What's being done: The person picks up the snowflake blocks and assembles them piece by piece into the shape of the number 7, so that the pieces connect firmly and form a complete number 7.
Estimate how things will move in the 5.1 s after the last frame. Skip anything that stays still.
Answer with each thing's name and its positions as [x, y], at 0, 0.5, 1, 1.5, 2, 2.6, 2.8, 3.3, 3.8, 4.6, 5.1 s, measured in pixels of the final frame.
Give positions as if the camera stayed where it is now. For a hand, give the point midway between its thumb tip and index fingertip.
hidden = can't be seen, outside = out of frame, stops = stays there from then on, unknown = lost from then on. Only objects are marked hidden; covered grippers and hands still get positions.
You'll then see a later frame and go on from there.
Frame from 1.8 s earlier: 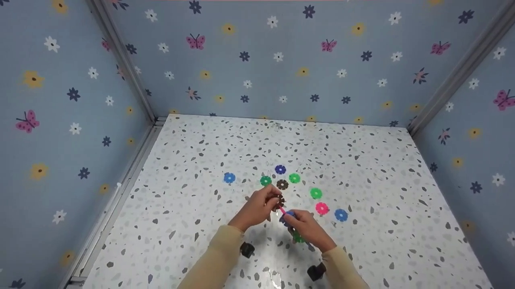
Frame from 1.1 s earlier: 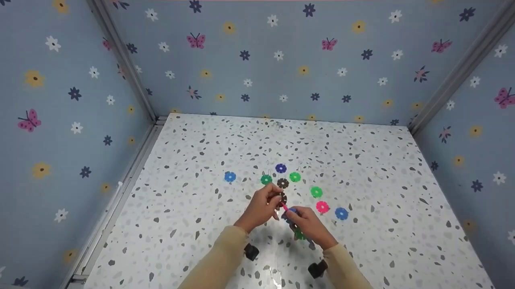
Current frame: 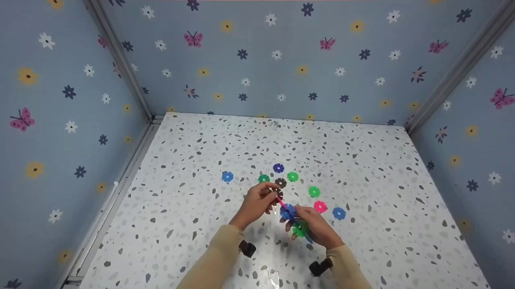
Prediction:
multicolored snowflake block chain: [291, 216] [298, 206] [304, 220] [292, 233] [292, 222] [301, 222] [301, 223] [299, 224] [299, 226] stops
light blue snowflake block: [228, 177] [228, 177] [228, 177] [228, 177] [229, 175] [230, 180] [230, 181] [246, 186] [275, 196] [281, 199] [280, 200]
left hand: [272, 187] [270, 185] [278, 192] [277, 195] [228, 172] [223, 176] [225, 178] [244, 185] [273, 197] [278, 198] [278, 198]
right hand: [282, 206] [304, 190] [291, 196] [277, 204] [287, 197] [291, 196] [292, 195] [290, 195] [288, 196] stops

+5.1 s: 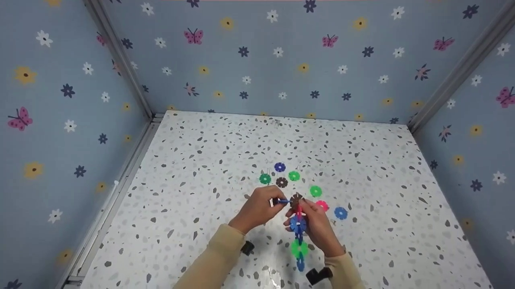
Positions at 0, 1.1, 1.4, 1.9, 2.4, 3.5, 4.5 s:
multicolored snowflake block chain: [299, 229] [302, 234] [301, 235] [293, 230] [296, 231] [299, 231] [311, 226]
light blue snowflake block: [282, 201] [288, 208] [289, 210] [283, 206] [286, 208] [289, 208] [303, 201]
dark green snowflake block: [265, 178] [265, 178] [265, 178] [265, 178] [265, 178] [268, 180] [283, 193]
left hand: [280, 198] [280, 204] [280, 206] [275, 197] [257, 176] [261, 173] [277, 188]
right hand: [288, 198] [285, 201] [285, 204] [284, 201] [287, 202] [290, 204] [300, 195]

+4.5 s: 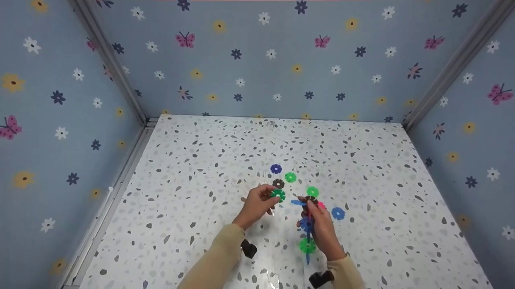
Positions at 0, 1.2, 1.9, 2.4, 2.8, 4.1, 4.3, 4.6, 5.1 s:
light blue snowflake block: [299, 203] [294, 206] [296, 207] [295, 207] [296, 208] [299, 210] [302, 210] [306, 211] [311, 211]
dark green snowflake block: [278, 195] [280, 205] [283, 208] [283, 208] [286, 209] [290, 209] [291, 209] [295, 207] [302, 207]
left hand: [273, 190] [274, 203] [275, 206] [274, 207] [276, 207] [279, 200] [277, 196] [270, 187] [274, 178]

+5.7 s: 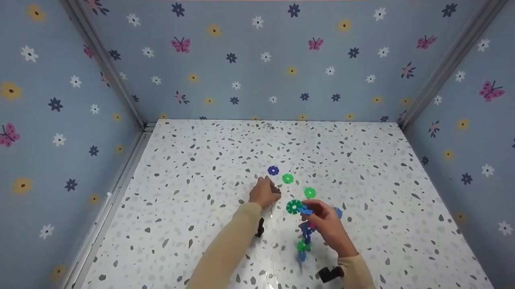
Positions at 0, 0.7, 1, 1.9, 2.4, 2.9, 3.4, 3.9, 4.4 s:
multicolored snowflake block chain: [306, 230] [307, 231] [307, 234] [305, 239] [306, 238] [308, 237] [311, 236] [311, 236] [310, 240]
brown snowflake block: [275, 189] [279, 201] [277, 198] [273, 204] [271, 205] [273, 205] [272, 209] stops
left hand: [271, 188] [276, 199] [274, 196] [271, 202] [271, 203] [270, 203] [271, 207] stops
right hand: [298, 204] [301, 198] [297, 200] [288, 202] [287, 203] [286, 202] [286, 203] stops

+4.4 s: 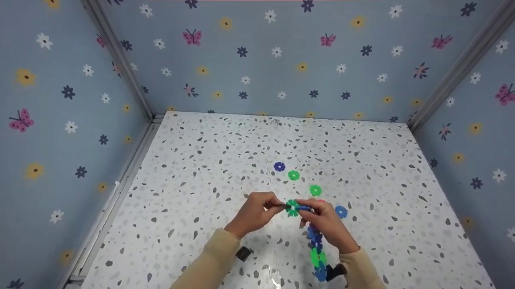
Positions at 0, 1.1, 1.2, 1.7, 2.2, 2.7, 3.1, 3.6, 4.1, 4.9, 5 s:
multicolored snowflake block chain: [315, 237] [307, 233] [306, 234] [309, 240] [315, 243] [321, 244] [321, 237] [318, 232] [309, 230] [296, 248] [296, 246]
light blue snowflake block: [303, 208] [301, 211] [302, 212] [308, 218] [316, 222] [324, 219] [324, 210] [318, 212] [312, 213] [307, 235] [307, 236]
dark green snowflake block: [292, 208] [291, 207] [292, 208] [299, 211] [306, 214] [314, 213] [315, 203] [311, 204] [306, 204] [300, 219] [300, 220]
brown snowflake block: [282, 206] [280, 205] [282, 206] [287, 206] [295, 207] [303, 206] [303, 195] [301, 196] [297, 196] [294, 212] [294, 213]
pink snowflake block: hidden [322, 204] [322, 204] [322, 204] [322, 204] [324, 206] [314, 205] [300, 205] [284, 189] [288, 201] [288, 202]
left hand: [278, 204] [276, 202] [277, 203] [279, 199] [296, 194] [320, 203] [314, 208] [297, 196] [276, 182] [282, 194] [283, 195]
right hand: [290, 201] [297, 202] [296, 203] [299, 206] [307, 208] [316, 206] [318, 198] [313, 199] [307, 202] [289, 216] [289, 217]

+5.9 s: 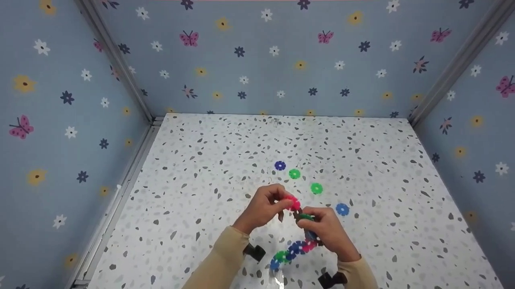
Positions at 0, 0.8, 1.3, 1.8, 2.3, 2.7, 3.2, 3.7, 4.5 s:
multicolored snowflake block chain: [299, 247] [303, 248] [307, 244] [311, 244] [310, 245] [307, 245] [305, 235] [305, 228] [306, 236]
light blue snowflake block: [311, 234] [315, 234] [319, 229] [321, 229] [319, 229] [317, 228] [315, 226] [309, 228] [307, 237]
dark green snowflake block: [306, 218] [312, 216] [315, 211] [317, 213] [315, 214] [312, 213] [312, 210] [311, 218] [306, 226]
brown snowflake block: [299, 214] [304, 211] [308, 206] [310, 206] [308, 207] [304, 207] [305, 205] [305, 206] [301, 214]
pink snowflake block: [293, 203] [299, 199] [303, 195] [304, 194] [301, 197] [298, 197] [299, 194] [303, 194] [300, 202]
dark blue snowflake block: [280, 165] [280, 165] [280, 165] [281, 164] [279, 177] [276, 187] [279, 180] [286, 181] [296, 186]
left hand: [287, 198] [288, 185] [274, 171] [276, 165] [273, 177] [273, 185] [278, 176] [284, 173] [294, 178]
right hand: [292, 217] [296, 212] [299, 208] [302, 207] [300, 208] [297, 207] [296, 204] [295, 202] [291, 210]

